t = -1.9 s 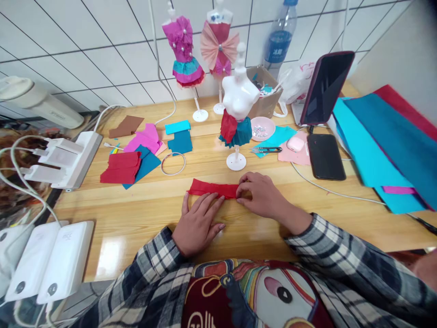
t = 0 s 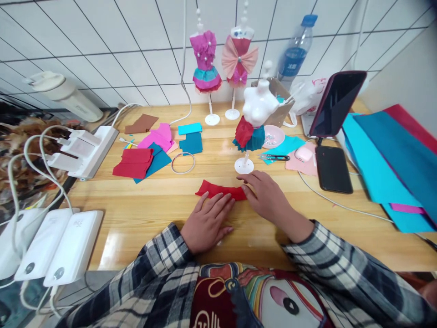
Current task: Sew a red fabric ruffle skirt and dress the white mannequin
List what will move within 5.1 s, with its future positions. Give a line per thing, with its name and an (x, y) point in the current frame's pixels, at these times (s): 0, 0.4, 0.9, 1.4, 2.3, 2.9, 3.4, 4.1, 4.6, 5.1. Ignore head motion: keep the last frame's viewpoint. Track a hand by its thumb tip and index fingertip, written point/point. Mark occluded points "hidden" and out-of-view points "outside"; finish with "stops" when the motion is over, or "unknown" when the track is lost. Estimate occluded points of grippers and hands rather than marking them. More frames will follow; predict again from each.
left hand: (233, 228)/(235, 202) (232, 228)/(233, 202) (238, 229)/(238, 200) (239, 228)/(238, 199) (238, 230)/(240, 202) (237, 229)/(240, 203) (220, 229)/(226, 203) (221, 223)/(224, 199) (204, 199)/(202, 185) (214, 196)/(215, 189)
right hand: (245, 188)/(238, 180) (236, 191)/(241, 192) (237, 189)/(242, 192) (245, 201)/(248, 200) (248, 217)/(241, 204) (250, 211)/(245, 200) (241, 220)/(236, 203) (235, 218)/(231, 201) (241, 220)/(236, 204) (246, 221)/(241, 203)

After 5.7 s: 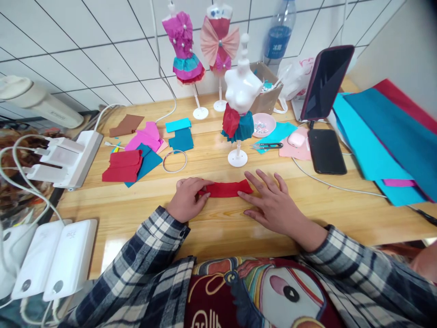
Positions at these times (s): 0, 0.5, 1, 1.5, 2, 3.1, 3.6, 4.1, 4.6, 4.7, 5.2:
red fabric strip: (225, 190) (221, 187) (222, 187) (218, 189) (217, 191) (210, 187) (215, 195) (212, 195) (211, 196) (210, 196) (200, 197)
black thread snips: (268, 146) (268, 146) (268, 146) (268, 146) (268, 146) (268, 146) (268, 146) (268, 146) (269, 149) (277, 150) (224, 179)
left hand: (207, 193)/(213, 184) (207, 194)/(213, 184) (199, 190)/(204, 184) (204, 201)/(212, 197) (200, 198)/(206, 195) (201, 187)/(210, 187) (200, 188)/(211, 189) (211, 187)/(208, 180) (211, 189)/(210, 181) (210, 189)/(210, 179) (214, 194)/(201, 158)

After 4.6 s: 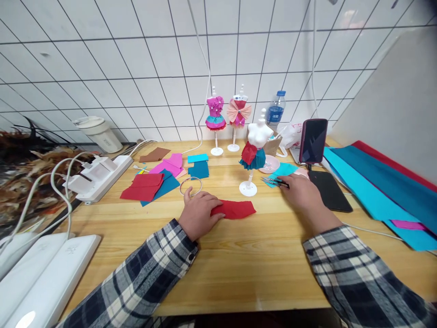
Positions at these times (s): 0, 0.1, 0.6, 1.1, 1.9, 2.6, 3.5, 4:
black thread snips: (277, 182) (285, 183) (239, 204) (232, 200) stops
thin white tape roll: (191, 186) (191, 186) (191, 186) (191, 186) (193, 185) (234, 212) (216, 202) (218, 200)
left hand: (224, 214)/(223, 206) (223, 214)/(223, 205) (227, 221)/(218, 184) (221, 211)/(216, 183) (192, 190)/(190, 192) (231, 225)/(234, 225) (223, 214)/(227, 210) (220, 213)/(224, 210)
right hand: (284, 185)/(279, 179) (289, 187)/(286, 181) (246, 204)/(236, 201) (242, 202)/(235, 196) (254, 202)/(246, 203) (245, 202)/(233, 195) (240, 206)/(239, 207) (244, 201)/(242, 202)

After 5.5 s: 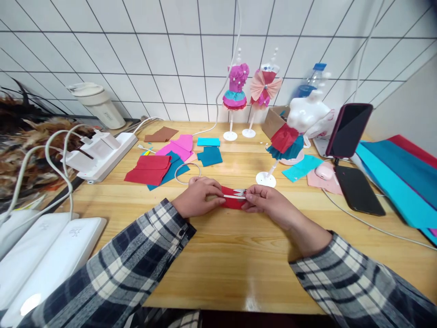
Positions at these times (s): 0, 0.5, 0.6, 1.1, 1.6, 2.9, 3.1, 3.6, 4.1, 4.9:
short white tape strip: (234, 197) (232, 205) (230, 205) (227, 204) (230, 205) (233, 203) (231, 206) (231, 203) (230, 206) (231, 208)
left hand: (224, 202)/(224, 200) (219, 205)/(226, 200) (218, 205)/(226, 199) (216, 205)/(226, 200) (211, 204)/(225, 200) (221, 201)/(224, 199) (221, 201)/(224, 199) (220, 200)/(224, 199) (221, 199)/(223, 199) (225, 204)/(223, 199)
right hand: (245, 195)/(248, 199) (237, 203)/(243, 209) (237, 201)/(241, 209) (237, 201)/(241, 209) (241, 204)/(244, 212) (239, 201)/(245, 207) (237, 202)/(241, 210) (238, 200)/(243, 206) (240, 205)/(246, 213) (241, 206)/(243, 210)

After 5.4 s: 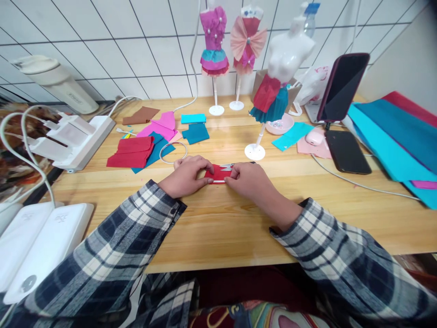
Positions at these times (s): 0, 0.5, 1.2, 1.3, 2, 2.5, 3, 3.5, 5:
thin white tape roll: (173, 152) (173, 152) (173, 152) (173, 152) (173, 152) (172, 152) (198, 158) (239, 167) (237, 167)
left hand: (212, 179)/(211, 174) (211, 180)/(211, 176) (222, 191)/(230, 186) (221, 191)/(229, 185) (210, 191)/(223, 176) (165, 161)/(166, 159) unknown
right hand: (230, 178)/(232, 182) (232, 176)/(237, 180) (244, 185)/(239, 185) (246, 186)/(239, 186) (252, 183)/(242, 182) (251, 182)/(241, 179) (250, 175)/(246, 166) (257, 175)/(249, 156) (251, 179)/(253, 150)

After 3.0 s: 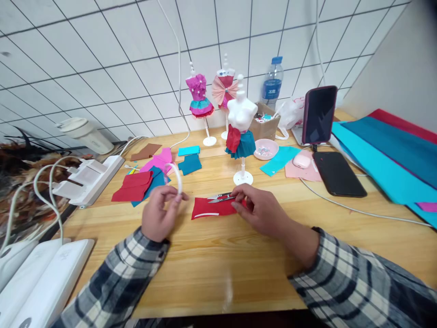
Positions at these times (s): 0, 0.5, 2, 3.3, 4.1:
thin white tape roll: (187, 191) (220, 202) (218, 201) (215, 214) (210, 212)
right hand: (234, 207)/(230, 198) (236, 209)/(226, 192) (230, 215)/(227, 188) (227, 227)/(223, 210) (230, 223)/(229, 221)

